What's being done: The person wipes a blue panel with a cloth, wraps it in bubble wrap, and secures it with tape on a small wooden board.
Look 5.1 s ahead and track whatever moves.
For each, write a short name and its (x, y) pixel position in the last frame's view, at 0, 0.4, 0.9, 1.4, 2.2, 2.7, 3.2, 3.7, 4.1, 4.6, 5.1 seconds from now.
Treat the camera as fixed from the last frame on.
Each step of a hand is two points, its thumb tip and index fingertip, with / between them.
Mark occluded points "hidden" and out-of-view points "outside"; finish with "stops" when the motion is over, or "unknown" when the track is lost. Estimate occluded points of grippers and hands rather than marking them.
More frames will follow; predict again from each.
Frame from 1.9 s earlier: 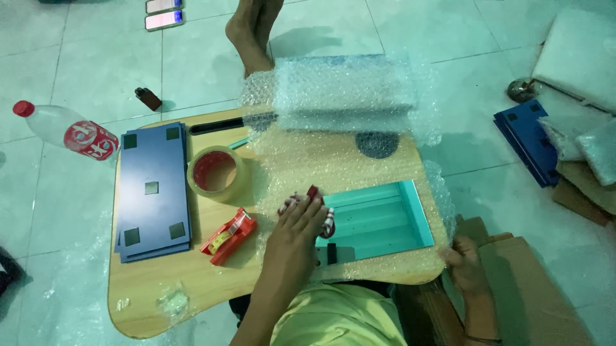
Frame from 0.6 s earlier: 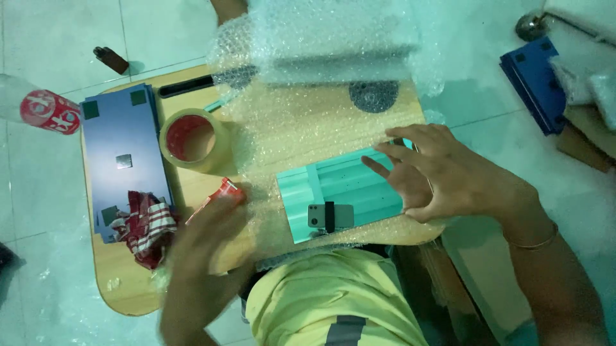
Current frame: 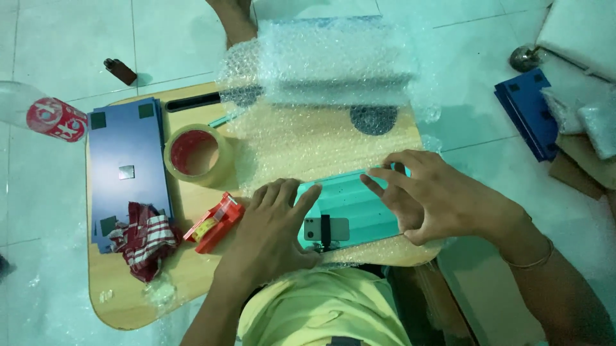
blue-backed mirror panel: (348, 210) (351, 212) (342, 196) (370, 193) (372, 217) (358, 200) (356, 197) (356, 199) (361, 200) (351, 196) (351, 196)
red and white plaid cloth: (144, 240) (144, 240) (144, 240) (144, 240) (144, 240) (144, 240) (144, 240) (144, 240) (144, 240) (147, 224) (151, 218)
left hand: (314, 256)/(317, 186) (308, 254)/(311, 179) (307, 228)/(307, 158) (346, 295)/(325, 196) (309, 280)/(341, 198) (311, 267)/(329, 183) (315, 249)/(328, 182) (309, 245)/(332, 181) (313, 247)/(335, 185) (161, 229)/(141, 201) (150, 241)/(134, 209)
right hand: (411, 233)/(374, 174) (411, 231)/(369, 165) (395, 194)/(387, 143) (404, 183)/(443, 164) (396, 202)/(434, 203) (412, 236)/(388, 156) (409, 223)/(379, 153) (407, 228)/(381, 158) (415, 237)/(394, 162) (419, 235)/(401, 155) (418, 232)/(400, 155)

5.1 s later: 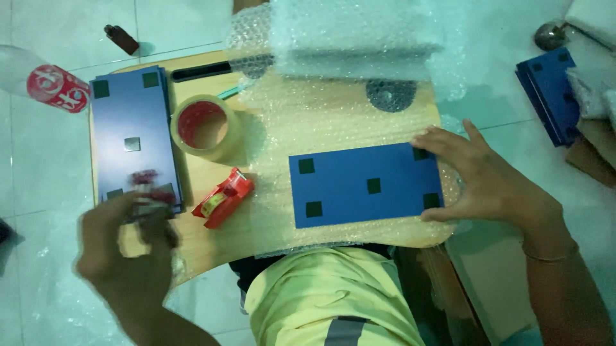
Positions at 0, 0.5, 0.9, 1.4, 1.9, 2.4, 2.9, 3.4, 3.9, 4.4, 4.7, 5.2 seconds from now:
red and white plaid cloth: (152, 204) (361, 171) (388, 158) (408, 171) (374, 197) (329, 206) (342, 168) (311, 182) (327, 179) (379, 156) (383, 194) (330, 217)
left hand: (152, 229)/(133, 196) (367, 183)/(376, 160) (409, 173)/(412, 151) (429, 189)/(435, 181) (389, 225)/(401, 203) (333, 227)/(349, 208) (356, 186)/(366, 169) (323, 205)/(332, 182) (330, 198)/(349, 180) (395, 170)/(402, 156) (406, 211)/(415, 201) (337, 224)/(349, 228)
right hand: (429, 223)/(415, 143) (419, 226)/(418, 150) (422, 224)/(420, 142) (424, 211)/(424, 139) (421, 225)/(430, 135) (420, 225)/(430, 134) (419, 226)/(424, 141) (421, 223)/(429, 136) (419, 225)/(421, 145) (416, 223)/(418, 145) (412, 219)/(417, 144) (411, 228)/(417, 142)

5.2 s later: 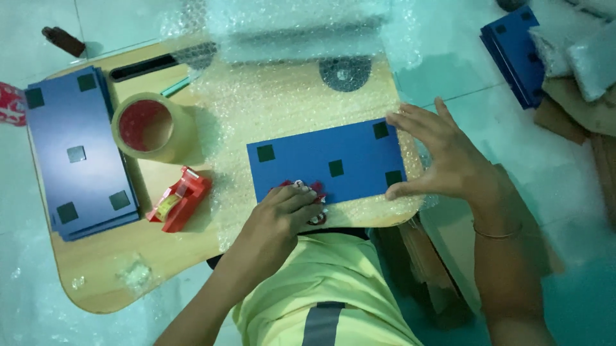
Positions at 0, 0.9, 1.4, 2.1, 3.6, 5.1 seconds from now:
red and white plaid cloth: (303, 200) (271, 175) (280, 143) (374, 155) (265, 257) (110, 227)
left hand: (307, 206)/(320, 210) (266, 201)/(282, 174) (271, 158)/(290, 137) (390, 179)/(394, 162) (251, 280)/(281, 255) (285, 238)/(287, 223)
right hand: (386, 203)/(386, 114) (390, 203)/(386, 118) (392, 202)/(385, 122) (401, 194)/(394, 107) (396, 208)/(390, 125) (381, 225)/(388, 206)

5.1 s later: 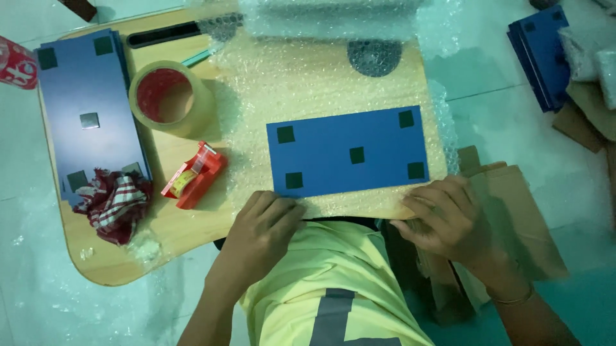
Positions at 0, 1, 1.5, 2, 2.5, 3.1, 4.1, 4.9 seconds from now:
red tape dispenser: (194, 176) (194, 176) (194, 176) (194, 176) (194, 176) (199, 177) (330, 190) (320, 189)
left hand: (300, 225)/(302, 211) (284, 203)/(290, 195) (292, 195)/(290, 196) (266, 204)/(265, 198) (266, 198)/(264, 189) (210, 190)/(183, 172) (328, 213)/(327, 174) (318, 209)/(314, 173)
right hand: (395, 217)/(405, 200) (441, 197)/(417, 177) (329, 253)/(324, 214) (330, 241)/(333, 194) (322, 242)/(329, 192) (316, 245)/(321, 189) (353, 170)/(340, 179) (357, 193)/(369, 199)

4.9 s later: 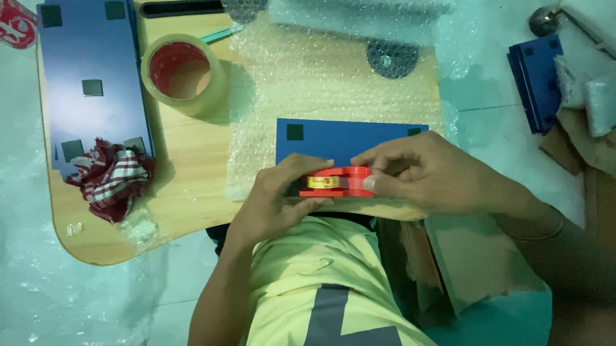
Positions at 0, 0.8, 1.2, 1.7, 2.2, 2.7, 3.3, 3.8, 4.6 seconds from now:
red tape dispenser: (337, 183) (335, 180) (335, 180) (336, 181) (329, 180) (199, 177) (194, 178) stops
bubble wrap sheet: (339, 100) (339, 100) (339, 100) (339, 100) (339, 100) (344, 101) (349, 104) stops
small piece of clear tape: hidden hidden hidden (374, 178) (390, 161) (372, 157) (370, 165) (360, 162) (316, 183)
left hand: (329, 203)/(330, 166) (327, 200)/(331, 164) (328, 200)/(330, 165) (327, 201)/(332, 166) (325, 203)/(324, 167) (204, 196)/(178, 168) (361, 178)/(366, 144) (358, 164)/(353, 162) (309, 179)/(302, 185)
right hand: (374, 191)/(384, 197) (378, 177)/(382, 185) (376, 177)/(378, 184) (379, 173)/(384, 185) (381, 202)/(392, 170) (360, 189)/(375, 164) (367, 191)/(373, 165) (369, 192)/(379, 144) (367, 195)/(367, 159)

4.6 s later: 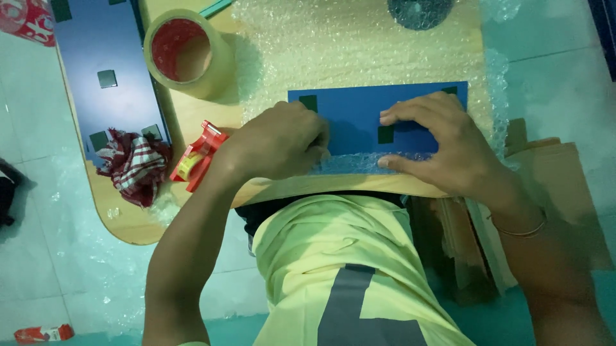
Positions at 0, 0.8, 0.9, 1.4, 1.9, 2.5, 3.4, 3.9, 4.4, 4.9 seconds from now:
left hand: (317, 150)/(311, 157) (319, 148)/(317, 147) (317, 148)/(315, 147) (319, 145)/(320, 137) (313, 145)/(319, 130) (316, 140)/(316, 120) (316, 150)/(322, 129) (220, 180)/(171, 155) (215, 175)/(179, 140) (218, 186)/(183, 157)
right hand: (383, 165)/(382, 124) (331, 201)/(332, 169) (314, 198)/(338, 179) (317, 194)/(342, 182) (317, 197)/(331, 177) (315, 194)/(324, 172) (311, 193)/(335, 178) (316, 201)/(324, 155) (318, 198)/(325, 148) (315, 201)/(329, 125)

